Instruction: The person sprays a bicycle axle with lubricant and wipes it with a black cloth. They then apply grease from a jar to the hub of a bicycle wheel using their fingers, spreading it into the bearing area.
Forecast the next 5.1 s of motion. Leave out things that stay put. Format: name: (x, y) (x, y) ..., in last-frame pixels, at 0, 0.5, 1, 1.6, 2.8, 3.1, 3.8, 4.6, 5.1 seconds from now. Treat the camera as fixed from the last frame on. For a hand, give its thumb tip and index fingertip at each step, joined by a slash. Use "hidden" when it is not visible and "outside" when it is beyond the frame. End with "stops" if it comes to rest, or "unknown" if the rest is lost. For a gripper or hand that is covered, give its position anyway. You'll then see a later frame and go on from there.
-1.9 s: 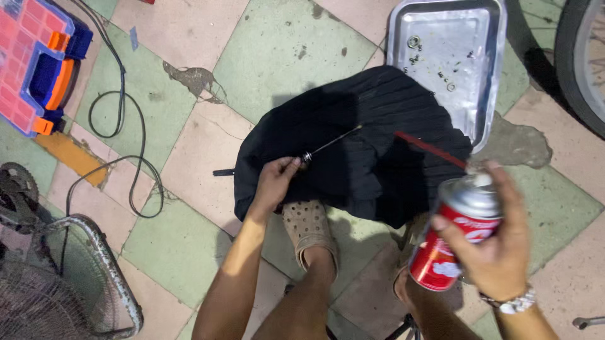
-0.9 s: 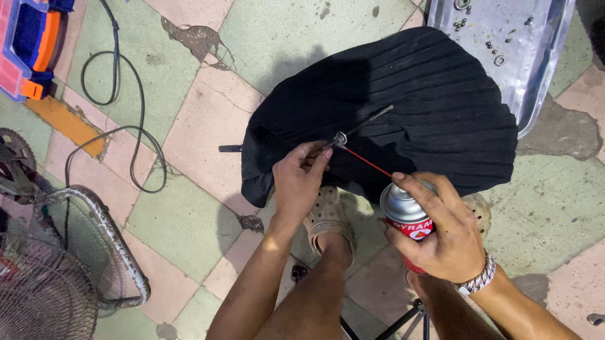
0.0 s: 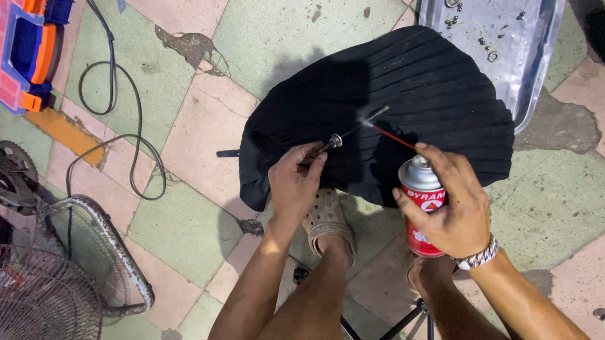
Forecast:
red spray can with straw: (424, 206) (423, 202) (424, 199) (435, 203) (555, 204) stops
bicycle axle with cone nut: (349, 132) (347, 132) (345, 132) (344, 131) (383, 159) (379, 156) (346, 168) (346, 179) (346, 173)
left hand: (323, 153)/(320, 142) (321, 153)/(317, 144) (319, 148)/(315, 149) (317, 144)/(315, 149) (311, 159)/(301, 165) (296, 167)/(298, 152) (349, 181)/(350, 174) (341, 194)/(343, 178) (342, 175)/(345, 179)
right hand: (398, 193)/(422, 147) (397, 190)/(422, 142) (396, 187)/(421, 142) (405, 196)/(432, 153) (383, 191)/(378, 210) (385, 192)/(386, 207) (384, 187)/(387, 180) (376, 193)/(385, 213) (373, 200)/(373, 189)

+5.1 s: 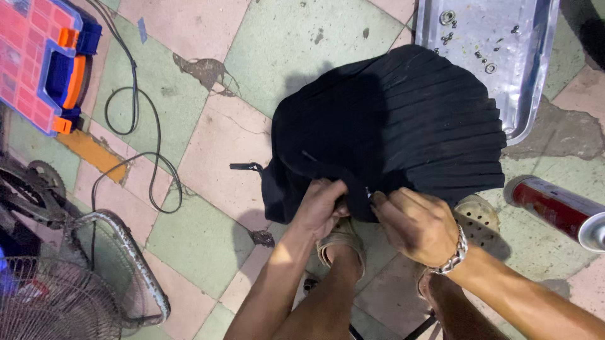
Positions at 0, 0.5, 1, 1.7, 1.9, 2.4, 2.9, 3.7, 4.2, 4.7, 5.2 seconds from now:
bicycle axle with cone nut: (352, 183) (349, 193) (353, 186) (350, 185) (350, 186) (358, 202) (359, 209) (366, 203) (366, 198) (371, 181) (368, 183)
left hand: (348, 185)/(352, 189) (358, 210)/(356, 200) (332, 200)/(331, 189) (359, 208)/(355, 190) (357, 211)/(354, 194) (330, 203)/(327, 182) (334, 198)/(334, 189) (325, 198)/(326, 185) (357, 175)/(349, 188) (350, 163)/(342, 179) (346, 162)/(335, 179)
right hand: (379, 209)/(378, 198) (386, 192)/(392, 218) (390, 201)/(389, 207) (390, 210)/(394, 198) (394, 209)/(392, 199) (398, 218)/(395, 242) (369, 212)/(383, 236) (385, 215)/(397, 244) (377, 205)/(384, 219) (377, 185)/(390, 195) (371, 191)/(385, 200)

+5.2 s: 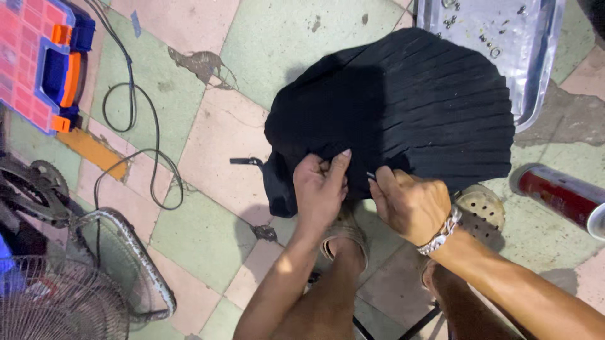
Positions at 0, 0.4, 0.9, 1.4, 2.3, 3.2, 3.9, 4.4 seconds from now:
bicycle axle with cone nut: (370, 175) (364, 184) (365, 179) (376, 184) (385, 168) (405, 147) (394, 182) (388, 183)
left hand: (346, 154)/(336, 171) (351, 172)/(344, 177) (345, 171)/(338, 172) (313, 188)/(320, 180) (318, 123)/(329, 130) (368, 178)/(360, 174) (363, 176)/(359, 168) (356, 166)/(352, 158)
right hand: (372, 183)/(387, 192) (376, 200)/(388, 216) (374, 191)/(387, 207) (396, 189)/(411, 221) (396, 175)/(391, 209) (413, 179)/(424, 151) (400, 191)/(411, 187) (400, 192)/(401, 178)

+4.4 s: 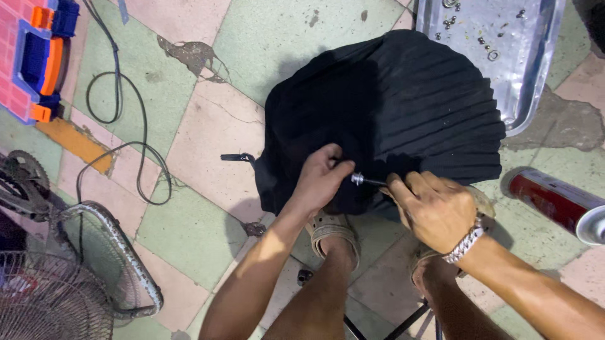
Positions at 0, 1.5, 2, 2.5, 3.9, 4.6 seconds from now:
bicycle axle with cone nut: (382, 183) (386, 186) (404, 189) (397, 181) (396, 199) (372, 204)
left hand: (350, 165)/(345, 157) (352, 173)/(350, 156) (366, 191)/(360, 173) (332, 153)/(323, 140) (322, 167)/(322, 146) (353, 189)/(339, 188)
right hand: (394, 194)/(395, 179) (399, 192)/(400, 180) (385, 193)/(393, 211) (400, 187)/(397, 168) (397, 189)/(378, 192) (361, 205)/(373, 212)

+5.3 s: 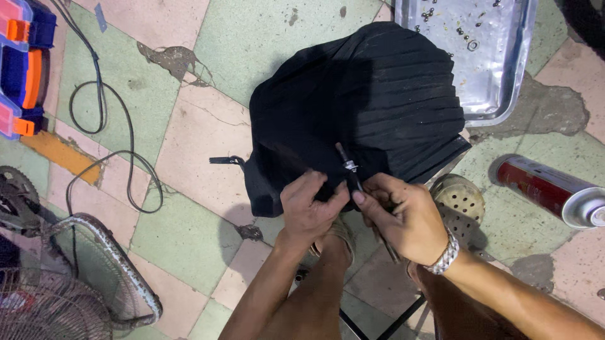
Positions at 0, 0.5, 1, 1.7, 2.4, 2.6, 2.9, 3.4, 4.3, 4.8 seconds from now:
bicycle axle with cone nut: (366, 199) (359, 188) (363, 181) (359, 182) (327, 237) (347, 181) (362, 179) (369, 175) (361, 171) (357, 171)
left hand: (344, 183)/(327, 182) (336, 185)/(334, 190) (339, 170)/(326, 183) (335, 172)/(323, 179) (334, 155)/(322, 158) (321, 162)/(315, 151) (303, 164)/(299, 143) (305, 165)/(310, 145) (332, 165)/(333, 148) (337, 168)/(332, 153)
right hand: (359, 197)/(359, 196) (358, 193)/(356, 196) (366, 181)/(366, 183) (362, 188)/(364, 190) (326, 219)/(322, 232) (357, 178)/(341, 203) (373, 167)/(353, 185) (379, 163)/(360, 182) (362, 175)/(349, 185) (357, 175)/(349, 185)

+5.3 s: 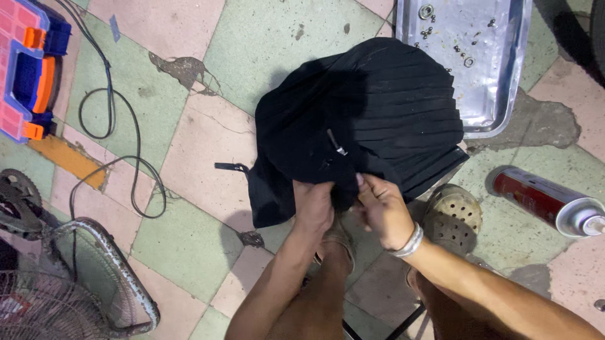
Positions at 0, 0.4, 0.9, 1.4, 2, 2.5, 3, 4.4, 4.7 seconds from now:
red spray can with straw: (544, 199) (544, 199) (544, 199) (544, 199) (544, 199) (544, 199) (544, 199) (551, 167) (604, 203)
bicycle axle with cone nut: (358, 177) (358, 178) (352, 180) (370, 173) (360, 178) (415, 164) outside outside hidden
black pleated cloth: (357, 127) (357, 128) (359, 128) (359, 127) (354, 132) (250, 124) (277, 103) stops
left hand: (337, 174)/(328, 157) (337, 176)/(326, 157) (335, 180)/(339, 168) (312, 160)/(318, 152) (330, 171)/(327, 153) (186, 164)/(178, 155) (290, 216)/(291, 212) outside outside
right hand: (361, 179)/(358, 196) (358, 183)/(356, 191) (366, 178)/(355, 200) (384, 168)/(365, 191) (370, 173)/(358, 197) (416, 170)/(404, 178) (583, 226)/(576, 209) (539, 150)/outside (596, 177)/outside

